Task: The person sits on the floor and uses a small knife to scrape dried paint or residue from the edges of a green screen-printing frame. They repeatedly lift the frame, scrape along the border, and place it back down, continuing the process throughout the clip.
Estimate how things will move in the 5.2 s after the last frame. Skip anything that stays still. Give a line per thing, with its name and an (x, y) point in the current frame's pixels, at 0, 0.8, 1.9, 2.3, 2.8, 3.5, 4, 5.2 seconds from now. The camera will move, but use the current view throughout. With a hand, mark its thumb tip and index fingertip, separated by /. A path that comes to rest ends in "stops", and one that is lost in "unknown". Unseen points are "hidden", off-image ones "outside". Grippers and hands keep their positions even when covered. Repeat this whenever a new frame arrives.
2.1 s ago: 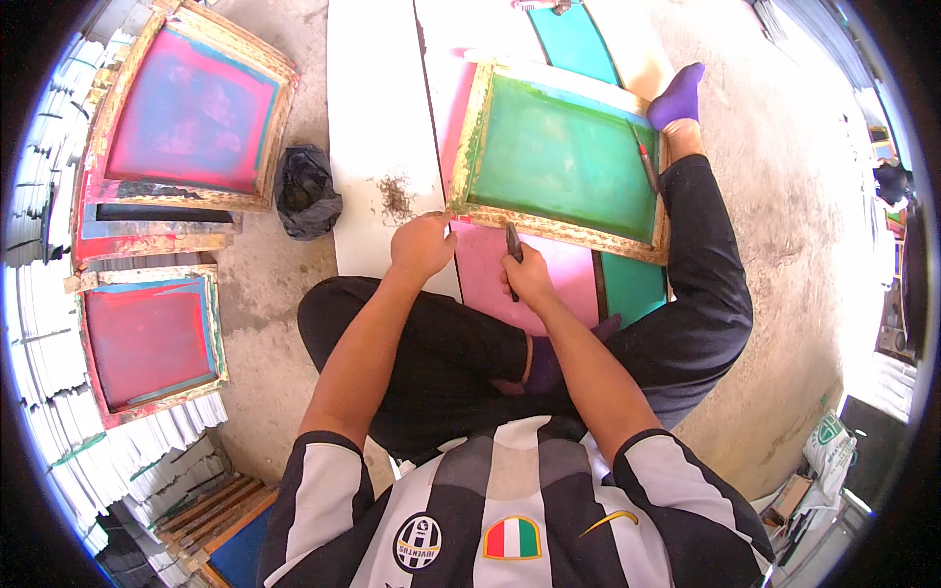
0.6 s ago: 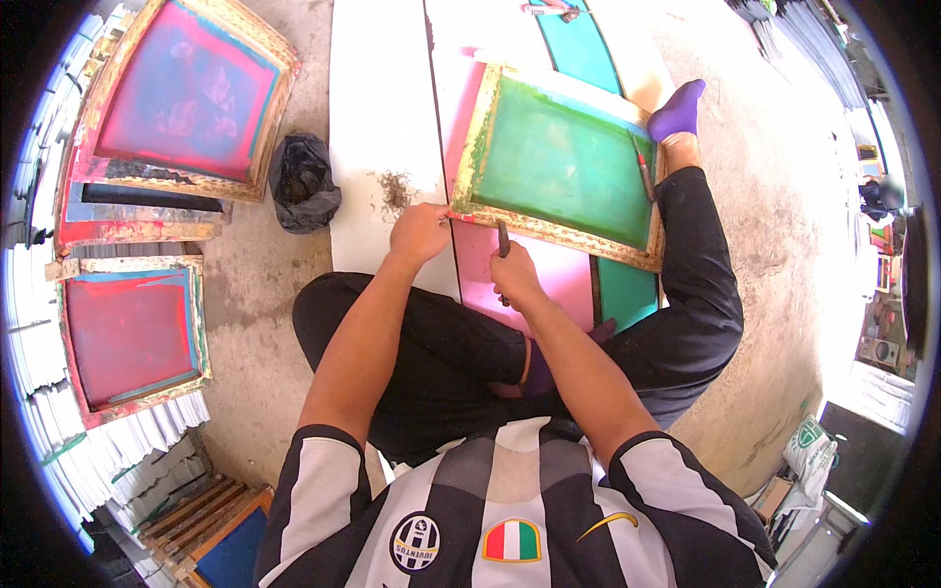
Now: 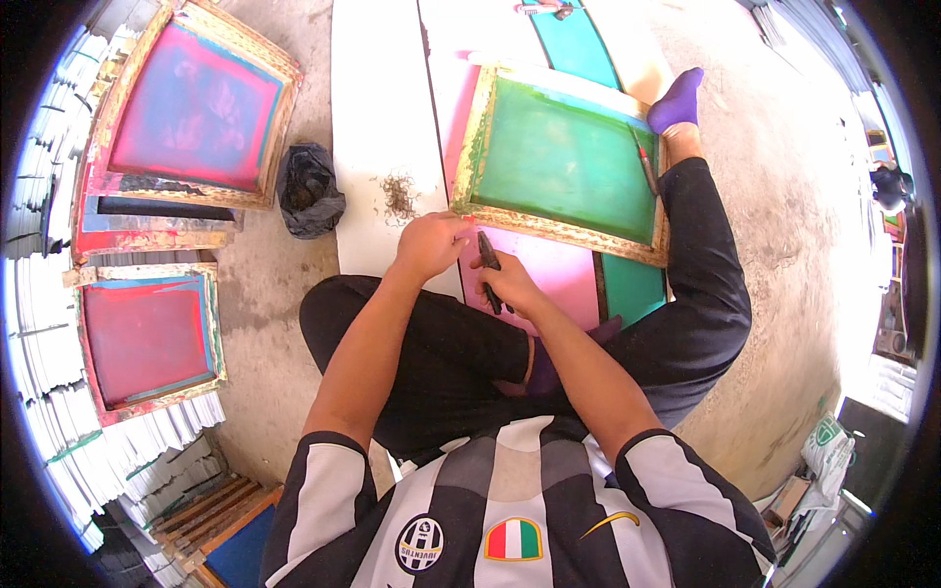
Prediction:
dark metal pliers: (490, 268) (504, 254) (502, 258) (475, 266) (498, 257) (512, 253) (511, 255) (487, 272)
left hand: (466, 237)/(468, 225) (419, 217)/(409, 221) (448, 229)/(452, 205) (458, 242)/(460, 232) (423, 219)/(414, 221) (440, 221)/(424, 228) (450, 218)/(431, 226) (468, 229)/(467, 229)
right hand: (481, 273)/(475, 264) (492, 254)/(492, 254) (489, 257)/(489, 258) (465, 277)/(461, 271) (483, 260)/(486, 249) (498, 250)/(498, 253) (502, 252)/(501, 257) (477, 273)/(473, 268)

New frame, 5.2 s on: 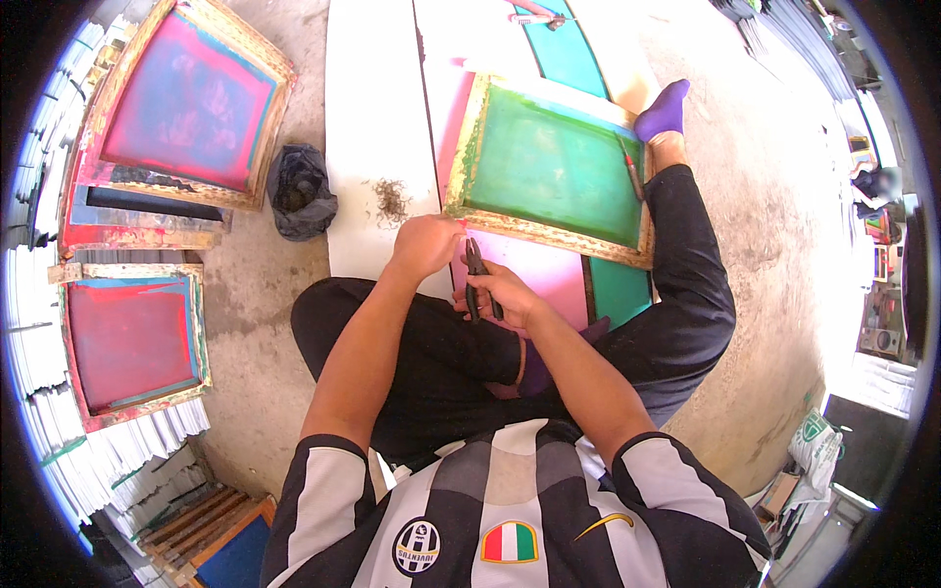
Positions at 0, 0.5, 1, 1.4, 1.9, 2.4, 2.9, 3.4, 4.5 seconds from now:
dark metal pliers: (478, 275) (501, 261) (499, 257) (495, 259) (476, 271) (497, 259) stops
left hand: (459, 233)/(457, 233) (399, 223)/(385, 223) (441, 229)/(445, 216) (439, 228)/(445, 214) (459, 240)/(460, 237) (407, 220)/(395, 224) (433, 226)/(438, 217) (433, 229)/(443, 221) (439, 229)/(448, 222)
right hand: (468, 276)/(463, 271) (490, 263)/(491, 262) (488, 261)/(490, 264) (484, 268)/(487, 269) (464, 282)/(461, 280) (483, 252)/(486, 260) (481, 249)/(486, 261) (493, 260)/(495, 266) (498, 261)/(499, 264)

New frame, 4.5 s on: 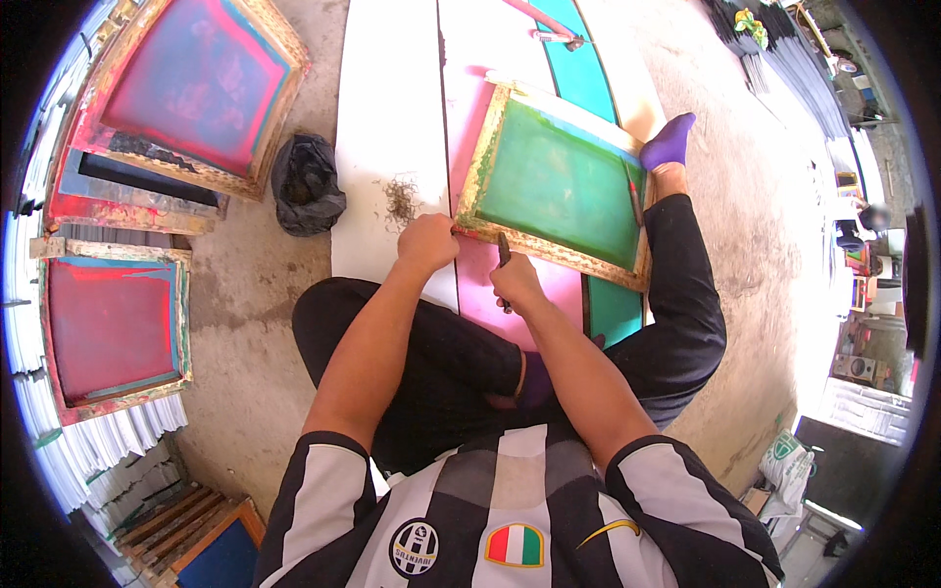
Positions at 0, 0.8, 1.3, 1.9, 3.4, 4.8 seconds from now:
dark metal pliers: (504, 266) (479, 278) (499, 269) (497, 262) (480, 273) (484, 271)
left hand: (444, 237)/(453, 231) (466, 247)/(465, 243) (416, 227)/(401, 227) (451, 230)/(448, 229) (443, 231)/(438, 229) (438, 236)/(444, 227)
right hand: (500, 273)/(500, 276) (470, 288)/(468, 282) (488, 272)/(490, 275) (494, 267)/(492, 271) (467, 270)/(462, 267) (471, 272)/(468, 272)

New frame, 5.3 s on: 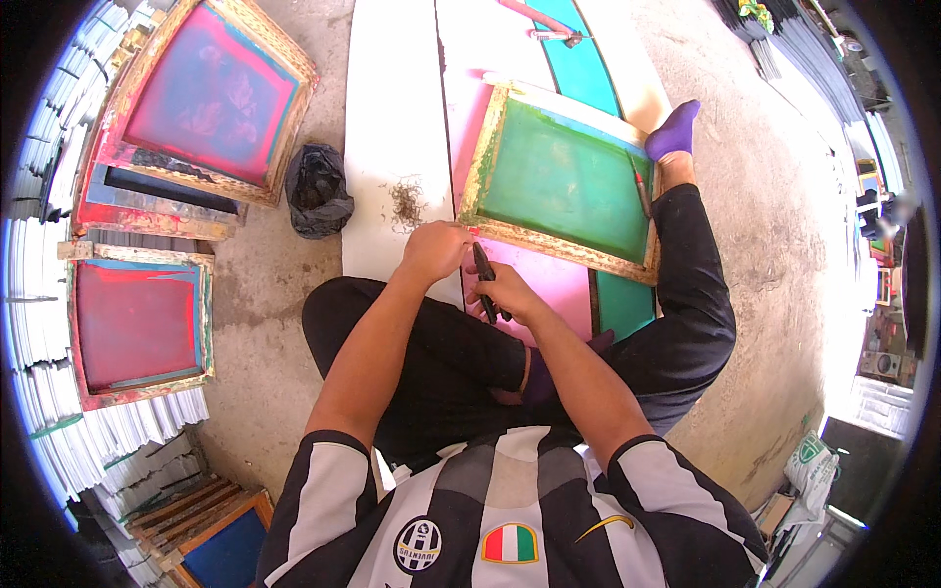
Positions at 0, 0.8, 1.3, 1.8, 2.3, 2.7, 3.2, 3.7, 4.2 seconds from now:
dark metal pliers: (487, 276) (500, 265) (504, 263) (503, 262) (499, 264) (477, 281) (491, 267) stops
left hand: (465, 245)/(469, 242) (424, 228)/(417, 227) (450, 236)/(450, 227) (448, 238)/(455, 231) (446, 239)/(449, 234) (461, 253)/(462, 246) (426, 229)/(414, 228) (435, 230)/(418, 229) (445, 227)/(429, 228)
right hand: (477, 288)/(469, 276) (486, 267)/(488, 269) (491, 263)/(492, 267) (494, 261)/(492, 268) (487, 267)/(485, 267) (467, 292)/(463, 287) (477, 265)/(477, 269) stops

